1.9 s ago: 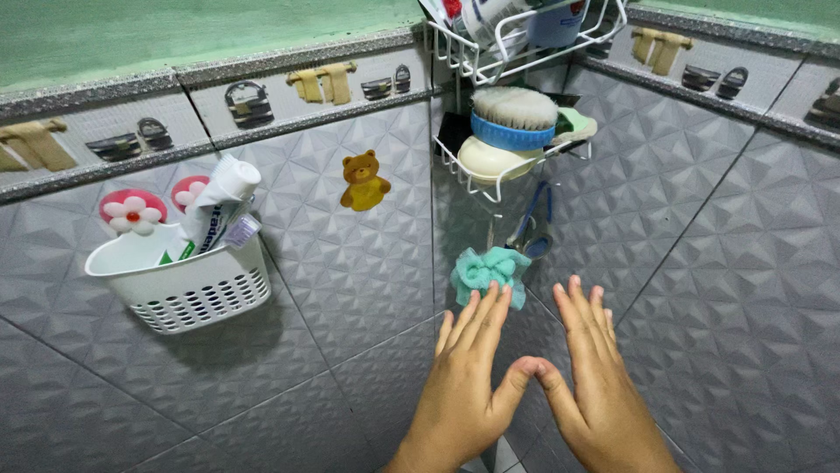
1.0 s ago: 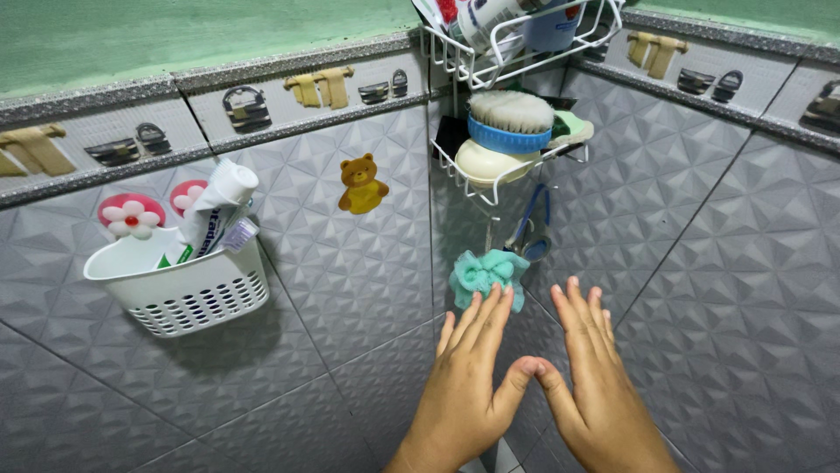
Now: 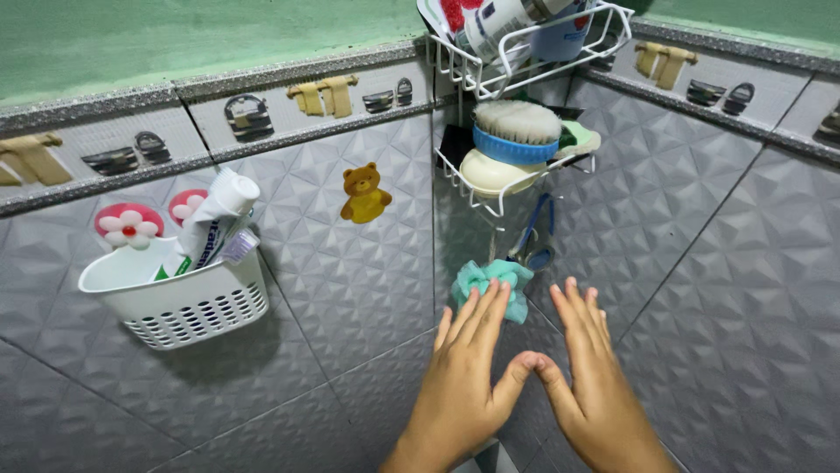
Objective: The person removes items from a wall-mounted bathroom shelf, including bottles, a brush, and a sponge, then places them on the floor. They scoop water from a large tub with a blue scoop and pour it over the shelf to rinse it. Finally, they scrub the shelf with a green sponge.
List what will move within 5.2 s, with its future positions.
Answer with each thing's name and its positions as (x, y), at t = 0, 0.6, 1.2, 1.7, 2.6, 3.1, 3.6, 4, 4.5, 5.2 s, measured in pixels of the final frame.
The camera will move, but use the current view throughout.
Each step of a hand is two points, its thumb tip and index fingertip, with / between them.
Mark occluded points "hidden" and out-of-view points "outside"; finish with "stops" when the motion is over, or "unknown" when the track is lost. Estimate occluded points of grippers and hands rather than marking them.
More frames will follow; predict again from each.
white pump bottle with clear cap: (504, 21) (504, 21) outside outside outside outside (595, 29) (670, 262) outside outside
light blue bottle with white cap: (562, 35) (562, 35) (562, 35) (562, 35) outside (668, 84) (797, 239) outside outside outside
white and red soap refill pouch: (450, 16) (450, 16) (450, 16) outside hidden hidden hidden outside outside outside
left hand: (533, 360)/(501, 288) (518, 215)/(490, 141) (555, 16)/outside (565, 11)/outside outside unknown
right hand: (539, 357)/(561, 292) (560, 200)/(603, 134) outside outside outside unknown

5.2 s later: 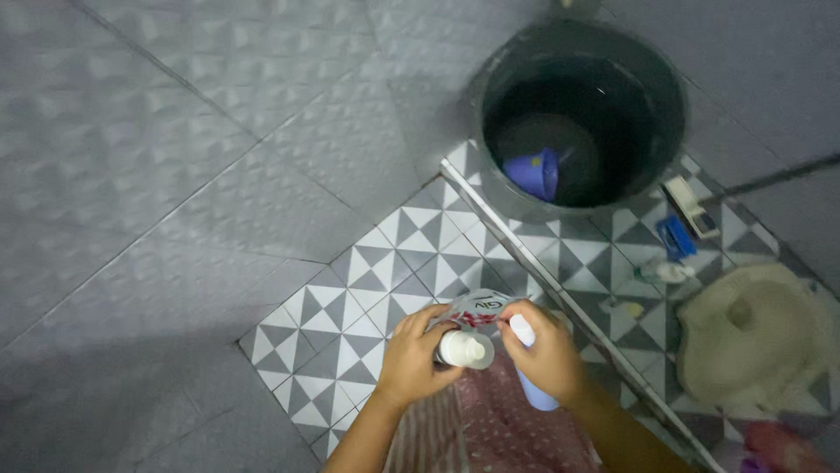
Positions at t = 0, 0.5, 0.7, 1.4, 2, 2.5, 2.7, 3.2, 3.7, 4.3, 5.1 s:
white pump bottle with clear cap: (465, 349) (500, 386) (513, 396) (552, 339) (520, 255) (503, 229) (498, 220) (501, 208) (499, 206) (505, 213) (505, 213)
light blue bottle with white cap: (533, 371) (560, 386) (576, 388) (613, 351) (553, 256) (510, 215) (504, 219) (504, 207) (505, 202) (570, 266) (570, 266)
white and red soap refill pouch: (480, 310) (547, 363) (600, 370) (696, 283) (572, 186) (526, 161) (515, 168) (494, 160) stops
left hand: (458, 366)/(454, 327) (493, 403)/(489, 360) (514, 410)/(505, 368) (566, 344)/(547, 321) (529, 258)/(514, 244) (505, 237)/(497, 223) (499, 231)/(495, 215) (504, 224)/(499, 209) (509, 223)/(503, 207) (504, 225)/(501, 210) (567, 265)/(544, 242)
right hand: (502, 324)/(506, 314) (541, 348)/(545, 337) (564, 351)/(567, 341) (603, 311)/(609, 301) (542, 229)/(544, 217) (524, 211)/(520, 201) (522, 213)/(516, 206) (525, 206)/(519, 201) (524, 202)/(518, 195) (523, 213)/(512, 201) (572, 263)/(571, 238)

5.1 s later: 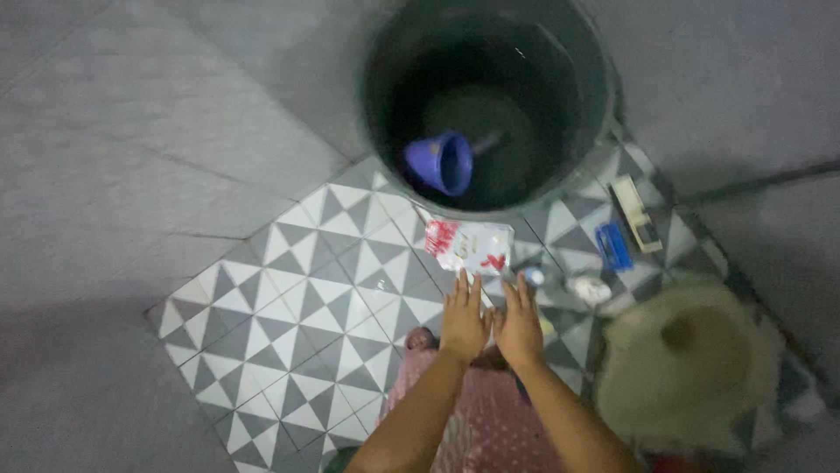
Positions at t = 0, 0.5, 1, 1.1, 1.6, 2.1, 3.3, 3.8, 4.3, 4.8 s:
left hand: (492, 312)/(475, 276) (423, 399)/(388, 358) outside outside outside unknown
right hand: (497, 312)/(505, 283) (438, 386)/(445, 350) outside outside outside unknown

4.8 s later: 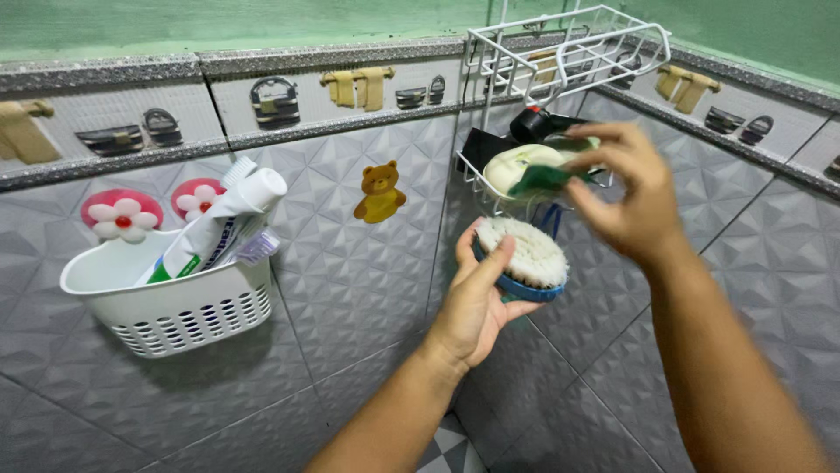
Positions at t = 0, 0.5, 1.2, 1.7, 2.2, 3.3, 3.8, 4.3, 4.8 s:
blue scrub brush with white bristles: (521, 258) (504, 269) (500, 267) (499, 267) (500, 274) (492, 312) (469, 298) stops
dark green scouring sponge: (545, 181) (506, 265) (524, 254) (528, 266) (526, 275) (489, 322) (487, 304) stops
black tube with green and red print: (525, 129) (525, 129) (525, 129) (537, 128) (581, 119) (496, 265) (462, 261) (433, 270) (435, 274)
pale green handled scrubber: (600, 150) (600, 150) (600, 150) (569, 142) (589, 144) (513, 257) (483, 248) (453, 254) (454, 258)
cream oval soap case: (518, 169) (518, 169) (518, 169) (518, 169) (518, 169) (518, 169) (518, 169) (520, 162) (550, 139)
left hand: (502, 242)/(487, 215) (491, 238)/(477, 226) (499, 248)/(474, 227) (504, 258)/(493, 239) (501, 263)/(502, 249) (470, 304)/(492, 294) (461, 290)/(469, 266) (458, 288)/(456, 265) (462, 292)/(461, 268)
right hand: (570, 185)/(571, 168) (527, 266)/(520, 253) (582, 147)/(599, 112) (592, 134)/(587, 120) (631, 127)/(621, 113) (530, 336)/(528, 319) (531, 161)/(563, 121) (514, 167)/(530, 133) (550, 131)/(564, 141)

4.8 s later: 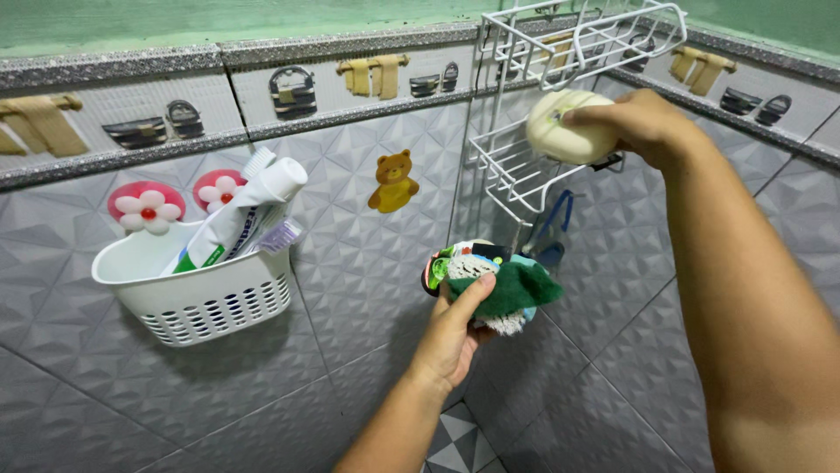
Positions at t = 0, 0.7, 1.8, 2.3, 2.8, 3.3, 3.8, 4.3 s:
blue scrub brush with white bristles: (486, 285) (481, 290) (483, 287) (525, 314) (597, 405) outside outside outside
dark green scouring sponge: (509, 289) (508, 298) (513, 298) (549, 343) (602, 441) outside outside outside
black tube with green and red print: (462, 259) (459, 264) (462, 266) (505, 291) (585, 368) (602, 442) outside outside
pale green handled scrubber: (475, 246) (477, 250) (476, 250) (516, 276) (601, 361) (624, 445) outside hidden
cream oval soap case: (572, 126) (554, 140) (550, 164) (626, 320) (685, 450) outside outside outside
blue and black shampoo sachets: (606, 160) (595, 157) (565, 130) (694, 303) (727, 434) outside outside outside
left hand: (485, 279)/(482, 256) (483, 286)/(478, 264) (487, 289)/(477, 265) (541, 329)/(515, 297) (622, 425)/(592, 378) outside/(605, 464) outside outside
right hand: (573, 119)/(586, 129) (558, 129)/(569, 150) (551, 181)/(580, 152) (642, 324)/(670, 348) (654, 453)/(712, 455) outside outside outside

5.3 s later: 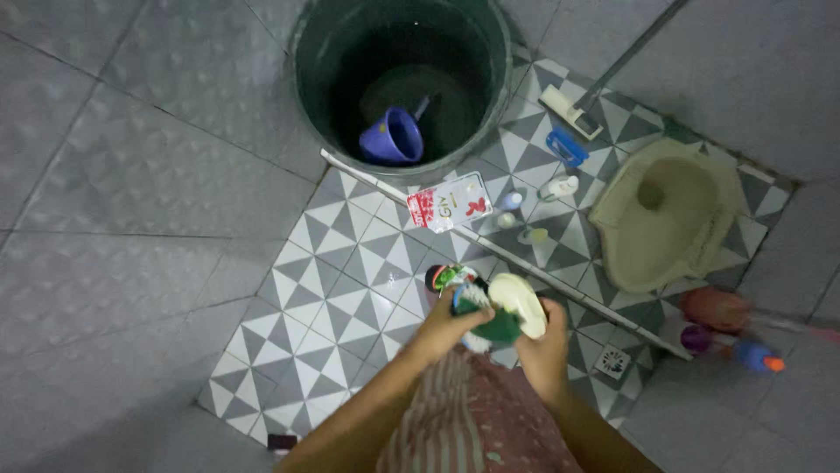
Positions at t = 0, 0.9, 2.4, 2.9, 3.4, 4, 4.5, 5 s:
blue scrub brush with white bristles: (470, 307) (425, 183) (474, 76) (474, 76) (474, 76) hidden hidden hidden
dark green scouring sponge: (490, 323) (438, 183) (488, 47) (488, 47) (488, 47) hidden hidden hidden
black tube with green and red print: (451, 277) (401, 194) hidden (497, 201) (497, 201) (497, 201) hidden hidden
cream oval soap case: (517, 305) (457, 173) (489, 90) (489, 90) (489, 90) hidden hidden hidden
left hand: (492, 309)/(478, 284) (439, 185)/(424, 182) (451, 151)/(430, 143) (458, 194)/(432, 182) (455, 306)/(425, 295) (399, 407)/(363, 418) outside outside
right hand: (514, 318)/(533, 296) (460, 187)/(465, 183) (459, 148)/(461, 135) (468, 191)/(472, 173) (483, 273)/(479, 252) (409, 358)/(396, 338) (275, 436)/(253, 425) (89, 441)/(67, 437)

